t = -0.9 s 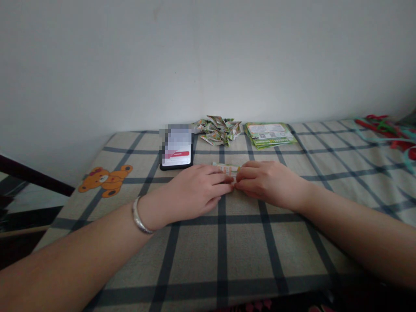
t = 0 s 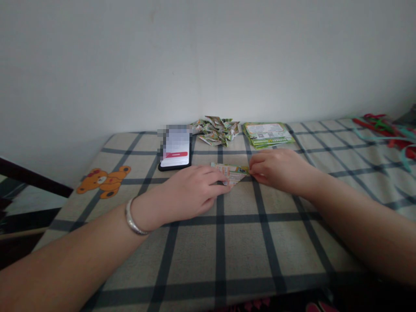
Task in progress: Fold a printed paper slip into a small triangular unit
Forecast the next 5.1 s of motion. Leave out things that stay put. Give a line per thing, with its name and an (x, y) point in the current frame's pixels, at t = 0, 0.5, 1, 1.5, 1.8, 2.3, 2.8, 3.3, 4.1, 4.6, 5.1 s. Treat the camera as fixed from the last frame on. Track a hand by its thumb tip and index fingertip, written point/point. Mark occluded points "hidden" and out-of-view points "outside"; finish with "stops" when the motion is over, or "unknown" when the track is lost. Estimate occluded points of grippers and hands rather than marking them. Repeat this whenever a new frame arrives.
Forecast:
left hand: (216, 195)/(230, 190) (216, 195)/(230, 188) (221, 198)/(232, 188) (220, 195)/(232, 190) (221, 192)/(231, 190) (218, 185)/(223, 181) (218, 189)/(227, 184) (220, 192)/(232, 185) (221, 191)/(226, 174) (222, 193)/(228, 183) (222, 190)/(224, 187)
right hand: (256, 173)/(256, 177) (250, 173)/(250, 173) (241, 178)/(230, 172) (240, 181)/(227, 169) (241, 179)/(230, 168) (247, 176)/(241, 177) (245, 180)/(231, 169) (238, 184)/(232, 165) (239, 185)/(237, 176) (238, 189)/(237, 187) (237, 192)/(233, 187)

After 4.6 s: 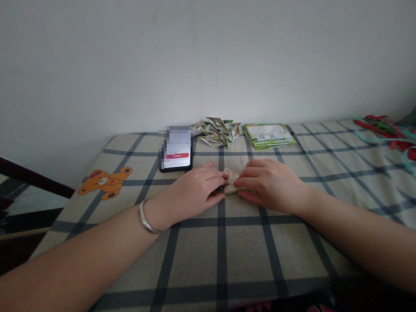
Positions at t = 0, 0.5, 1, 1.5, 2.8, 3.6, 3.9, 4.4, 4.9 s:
left hand: (224, 195)/(231, 185) (225, 192)/(226, 189) (225, 190)/(223, 187) (223, 186)/(217, 187) (224, 193)/(219, 191) (226, 182)/(218, 186) (224, 180)/(217, 183) (222, 180)/(222, 174) (221, 188)/(226, 185)
right hand: (241, 192)/(239, 190) (239, 195)/(235, 189) (237, 190)/(235, 191) (235, 185)/(235, 187) (244, 186)/(244, 189) (232, 182)/(234, 183) (230, 181)/(235, 182) (230, 181)/(233, 181) (239, 181)/(234, 177)

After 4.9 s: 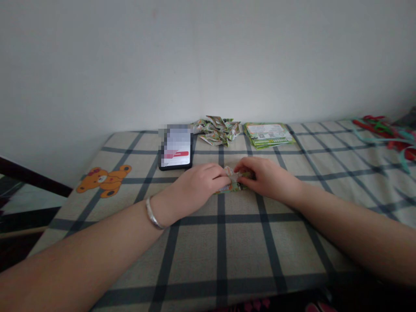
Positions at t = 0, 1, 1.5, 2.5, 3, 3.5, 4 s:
left hand: (222, 185)/(228, 182) (221, 185)/(231, 182) (221, 187)/(231, 183) (224, 189)/(230, 185) (216, 186)/(220, 190) (212, 184)/(219, 192) (219, 184)/(225, 173)
right hand: (241, 179)/(235, 175) (247, 180)/(252, 183) (245, 177)/(255, 179) (244, 185)/(236, 186) (259, 179)/(252, 186) (263, 175)/(255, 182) (244, 183)/(239, 176)

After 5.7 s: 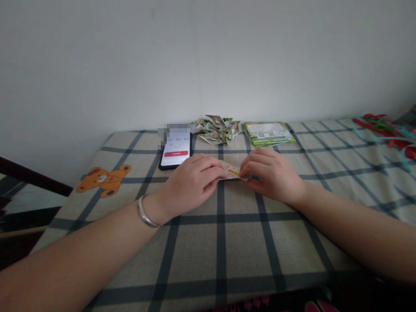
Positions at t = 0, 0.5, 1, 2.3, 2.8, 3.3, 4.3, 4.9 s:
partly folded printed paper slip: (230, 171) (229, 175) (230, 183) (230, 183) (227, 179) stops
left hand: (219, 178)/(226, 178) (219, 182)/(220, 182) (217, 183)/(220, 186) (223, 203)/(223, 192) (225, 189)/(217, 187) (223, 183)/(216, 186) (221, 181)/(220, 177) (220, 186)/(226, 186)
right hand: (244, 178)/(242, 178) (241, 185)/(234, 181) (240, 188)/(233, 187) (241, 191)/(244, 191) (236, 185)/(238, 188) (231, 182)/(232, 184) (229, 180)/(231, 179) (239, 176)/(234, 177)

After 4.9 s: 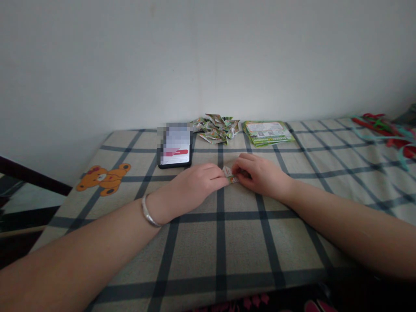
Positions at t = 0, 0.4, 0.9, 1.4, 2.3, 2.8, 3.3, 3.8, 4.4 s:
left hand: (220, 185)/(227, 185) (220, 185)/(226, 185) (220, 187)/(225, 186) (219, 188)/(223, 190) (208, 182)/(211, 192) (214, 188)/(215, 189) (218, 185)/(214, 182) (220, 182)/(227, 164) (217, 176)/(225, 170)
right hand: (239, 174)/(234, 176) (242, 175)/(236, 177) (238, 185)/(230, 186) (247, 183)/(243, 187) (262, 178)/(253, 184) (262, 174)/(252, 183) (245, 179)/(240, 175) (241, 176)/(234, 172) (241, 170)/(239, 166)

